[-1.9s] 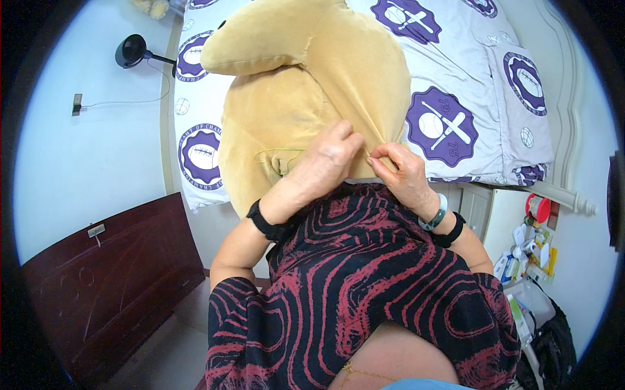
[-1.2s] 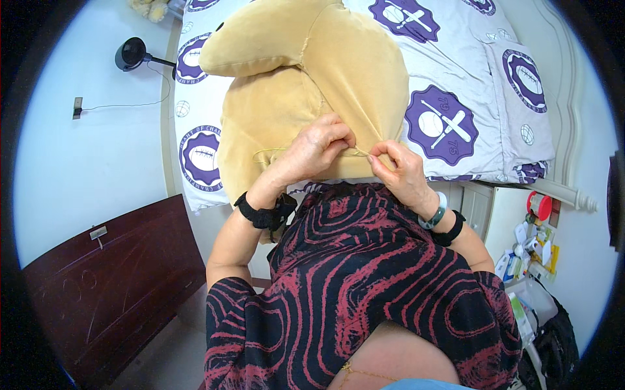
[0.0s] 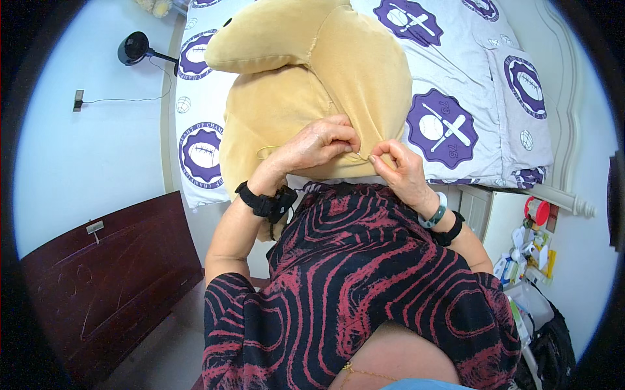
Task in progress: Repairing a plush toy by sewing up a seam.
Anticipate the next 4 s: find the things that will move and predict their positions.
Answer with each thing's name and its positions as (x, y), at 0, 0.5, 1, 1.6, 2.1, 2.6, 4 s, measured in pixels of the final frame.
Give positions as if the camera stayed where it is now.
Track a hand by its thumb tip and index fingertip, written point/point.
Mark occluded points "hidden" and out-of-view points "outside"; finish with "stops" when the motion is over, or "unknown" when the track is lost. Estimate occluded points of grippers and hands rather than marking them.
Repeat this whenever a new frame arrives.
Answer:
needle with yellow thread: (357, 153) (355, 150) (353, 151) (353, 152) (360, 149) (368, 151) (88, 209)
left hand: (350, 150)/(353, 148) (348, 147)/(351, 145) (345, 148)/(348, 145) (345, 148)/(347, 148) (354, 150)/(356, 149) (363, 155)/(365, 149) (88, 212)/(85, 204)

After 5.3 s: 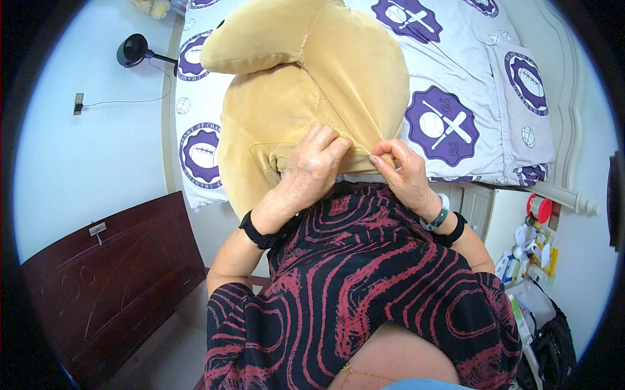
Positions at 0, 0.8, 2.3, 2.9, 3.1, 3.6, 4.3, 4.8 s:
left hand: (340, 154)/(345, 147) (348, 159)/(352, 150) (348, 146)/(349, 143) (350, 152)/(352, 149) (352, 154)/(354, 151) (346, 147)/(348, 146) (346, 147)/(347, 146) (352, 147)/(353, 144)

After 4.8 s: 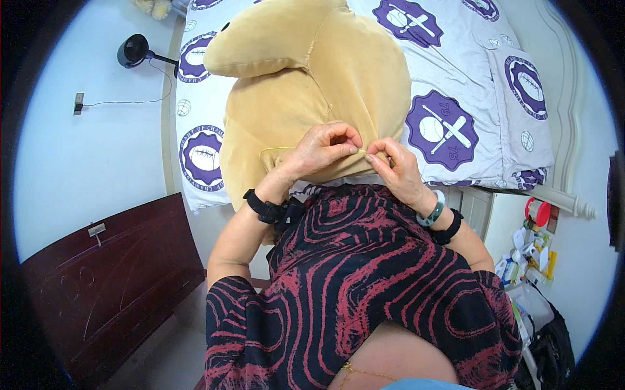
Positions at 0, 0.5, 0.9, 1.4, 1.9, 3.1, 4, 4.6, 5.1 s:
tan plush toy: (312, 97) (310, 96) (307, 96) (310, 96) (306, 97) (336, 102) stops
needle with yellow thread: (361, 150) (368, 155) (294, 124) (72, 273) (87, 246) (396, 174) (400, 177) stops
left hand: (355, 150)/(357, 148) (362, 156)/(366, 149) (290, 120)/(291, 121) (72, 281)/(82, 280) (88, 251)/(95, 245) (379, 173)/(390, 167) (380, 178)/(396, 172) stops
right hand: (370, 157)/(373, 152) (368, 156)/(370, 149) (370, 157)/(377, 137) (378, 152)/(383, 149) (398, 138)/(390, 139) (429, 175)/(428, 180) (424, 180)/(429, 184) stops

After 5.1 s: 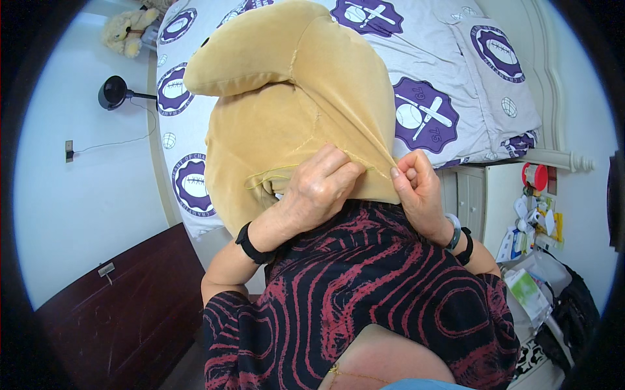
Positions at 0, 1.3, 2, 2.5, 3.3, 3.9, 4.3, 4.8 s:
needle with yellow thread: (369, 170) (366, 177) (362, 179) (362, 180) (358, 181) (355, 183) (358, 181) (356, 172)
left hand: (352, 176)/(361, 167) (355, 174)/(357, 170) (353, 175)/(353, 171) (351, 176)/(354, 173) (351, 177)/(350, 176) (351, 177)/(351, 179) (353, 177)/(356, 179) (343, 169)/(348, 162)
right hand: (394, 170)/(401, 173) (383, 175)/(387, 169) (375, 188)/(378, 181) (375, 189)/(380, 185) (374, 188)/(378, 182) (369, 188)/(374, 182) (368, 184)/(370, 179) (372, 182)/(371, 168)

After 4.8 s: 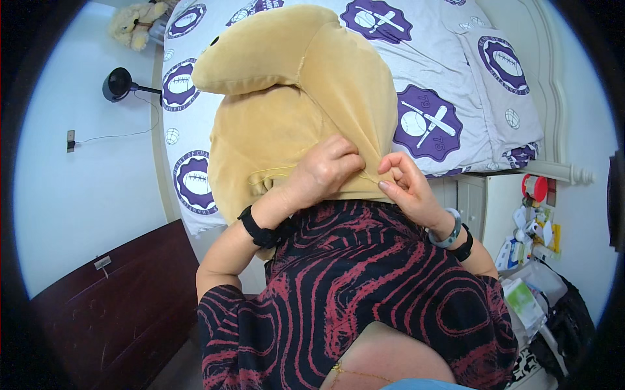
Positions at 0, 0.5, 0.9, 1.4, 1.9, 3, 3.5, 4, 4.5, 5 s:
needle with yellow thread: (366, 173) (361, 172) (368, 173) (369, 175) (76, 273) (356, 174) (357, 175) (359, 174) (359, 175) (364, 174)
left hand: (354, 169)/(359, 162) (348, 169)/(351, 166) (362, 180)/(367, 172) (364, 182)/(363, 178) (81, 272)/(93, 279) (337, 177)/(348, 169) (337, 182)/(348, 173) (338, 182)/(350, 172) (337, 184)/(348, 176) (346, 186)/(354, 174)
right hand: (381, 183)/(381, 169) (379, 182)/(380, 167) (374, 181)/(375, 165) (375, 186)/(376, 164) (382, 184)/(387, 157) (387, 188)/(387, 174) stops

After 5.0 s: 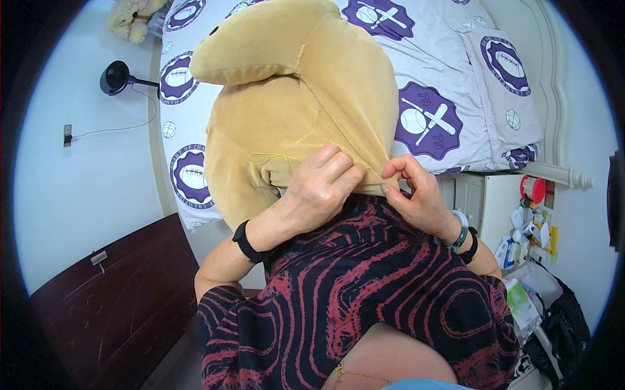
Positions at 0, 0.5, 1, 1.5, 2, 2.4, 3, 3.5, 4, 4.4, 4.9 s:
needle with yellow thread: (368, 172) (363, 172) (362, 176) (365, 180) (362, 179) (363, 181) (361, 177) (363, 180) (364, 169) (344, 171) (77, 290)
left hand: (349, 183)/(357, 171) (348, 169)/(356, 165) (355, 169)/(352, 169) (356, 176)/(357, 176) (354, 175)/(355, 174) (354, 177)/(356, 176) (352, 174)/(354, 173) (356, 179)/(356, 177) (358, 172)/(362, 163) (327, 173)/(325, 168) (60, 298)/(66, 301)
right hand: (388, 187)/(388, 172) (388, 186)/(387, 169) (386, 184)/(388, 174) (383, 183)/(384, 175) (382, 185)/(383, 177) (381, 184)/(383, 176) (380, 184)/(380, 176) (378, 183)/(377, 175) (370, 172)/(370, 166) (374, 177)/(375, 160) (381, 178)/(384, 157)

